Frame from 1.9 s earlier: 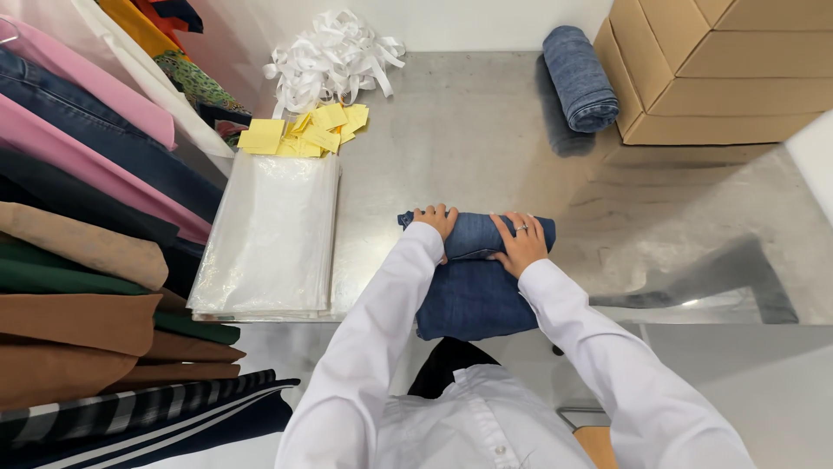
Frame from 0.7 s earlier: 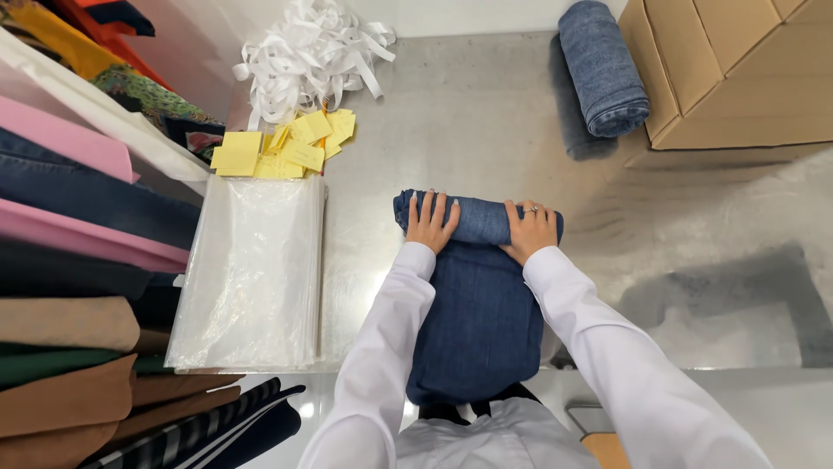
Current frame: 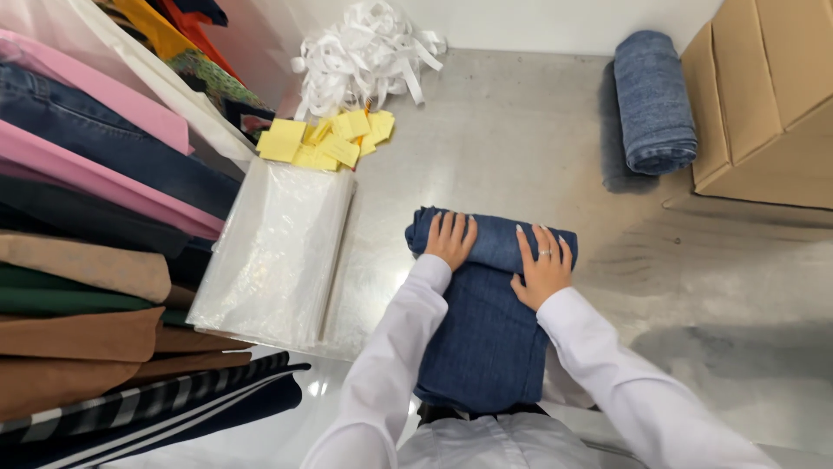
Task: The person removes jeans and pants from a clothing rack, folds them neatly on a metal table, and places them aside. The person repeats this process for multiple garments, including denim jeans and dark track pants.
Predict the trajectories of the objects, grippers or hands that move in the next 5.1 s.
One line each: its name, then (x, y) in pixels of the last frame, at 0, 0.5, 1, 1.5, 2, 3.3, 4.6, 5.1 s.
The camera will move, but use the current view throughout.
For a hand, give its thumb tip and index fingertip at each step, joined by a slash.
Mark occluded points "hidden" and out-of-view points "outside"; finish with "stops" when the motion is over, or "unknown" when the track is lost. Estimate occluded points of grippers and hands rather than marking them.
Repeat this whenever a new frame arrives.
dark blue denim jeans: (487, 297) (495, 302) (483, 315) (484, 302) (483, 301) (474, 310) (461, 285) (457, 294)
left hand: (466, 225)/(474, 218) (484, 274)/(484, 229) (463, 283)/(477, 236) (466, 240)/(473, 215) (465, 225)/(471, 218) (448, 288)/(467, 250) (435, 270)/(453, 254) (432, 303)/(459, 243)
right hand: (521, 273)/(518, 232) (514, 278)/(509, 216) (503, 298)/(504, 243) (510, 265)/(509, 221) (500, 276)/(500, 222) (486, 300)/(494, 245) (466, 282)/(477, 225) (466, 311)/(465, 260)

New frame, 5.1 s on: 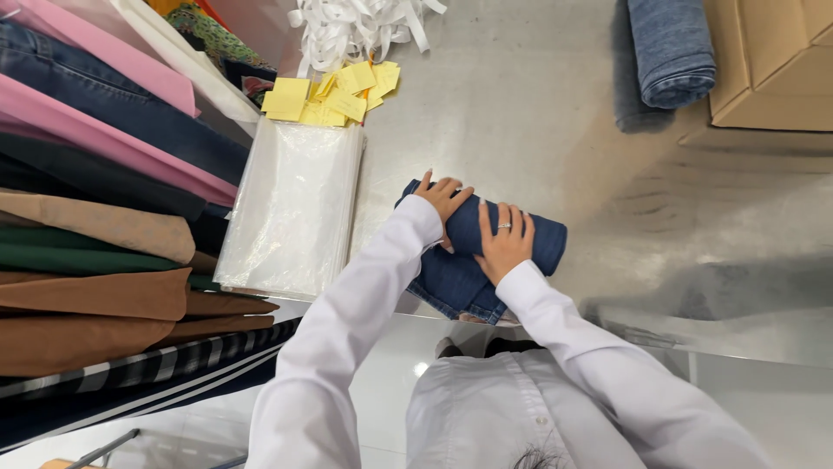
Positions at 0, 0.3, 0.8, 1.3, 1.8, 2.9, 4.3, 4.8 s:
dark blue denim jeans: (474, 241) (477, 238) (477, 226) (490, 203) (546, 151) (614, 37) (618, 19) (618, 19)
left hand: (449, 252)/(473, 191) (450, 243)/(475, 193) (450, 247)/(438, 210) (495, 211)/(454, 216) (542, 151)/(520, 148) (599, 41)/(579, 34) (578, 103)/(592, 106) (434, 189)/(451, 186)
right hand: (483, 257)/(482, 204) (495, 255)/(506, 202) (499, 260)/(509, 208) (496, 252)/(491, 211) (542, 220)/(551, 167) (643, 54)/(648, 35) (824, 86)/(815, 76) (670, 243)/(666, 229)

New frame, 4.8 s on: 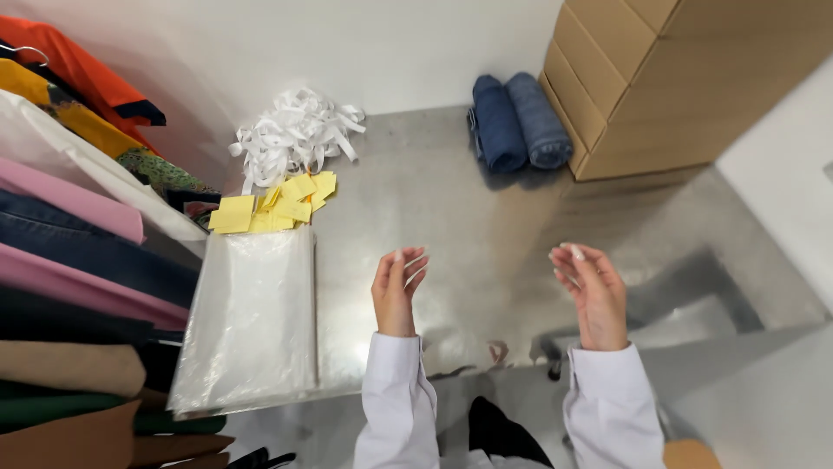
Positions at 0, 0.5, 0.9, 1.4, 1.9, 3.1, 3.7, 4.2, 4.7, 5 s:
left hand: (399, 254)/(412, 250) (357, 380)/(370, 373) outside outside outside outside outside outside outside outside
right hand: (576, 255)/(571, 247) (560, 361)/(558, 351) outside/(595, 466) outside outside outside outside outside outside outside

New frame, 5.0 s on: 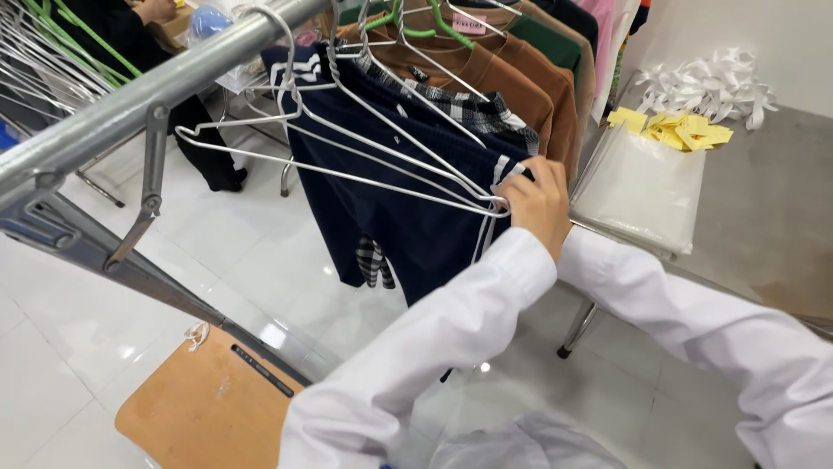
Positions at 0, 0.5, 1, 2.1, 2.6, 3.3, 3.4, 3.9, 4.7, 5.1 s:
navy track pants with white stripes: (404, 189) (449, 278) (608, 340) (798, 415) outside outside outside outside outside outside
left hand: (541, 183)/(533, 167) (548, 224)/(549, 223) (662, 293)/(651, 274) (750, 326)/(729, 308) outside outside outside outside outside outside
right hand: (524, 255)/(519, 249) (544, 276)/(540, 267) (677, 279)/(672, 269) outside outside outside outside outside outside outside

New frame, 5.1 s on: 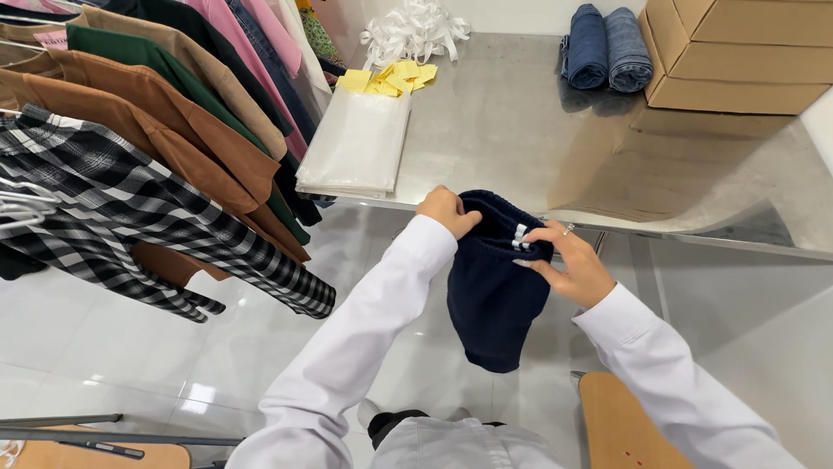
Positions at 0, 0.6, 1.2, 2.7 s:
left hand: (473, 216)/(462, 224) (489, 239)/(490, 230) (495, 245)/(487, 233) (486, 249)/(490, 224)
right hand: (527, 262)/(526, 239) (544, 245)/(538, 232) (558, 258)/(548, 238) (554, 252)/(560, 239)

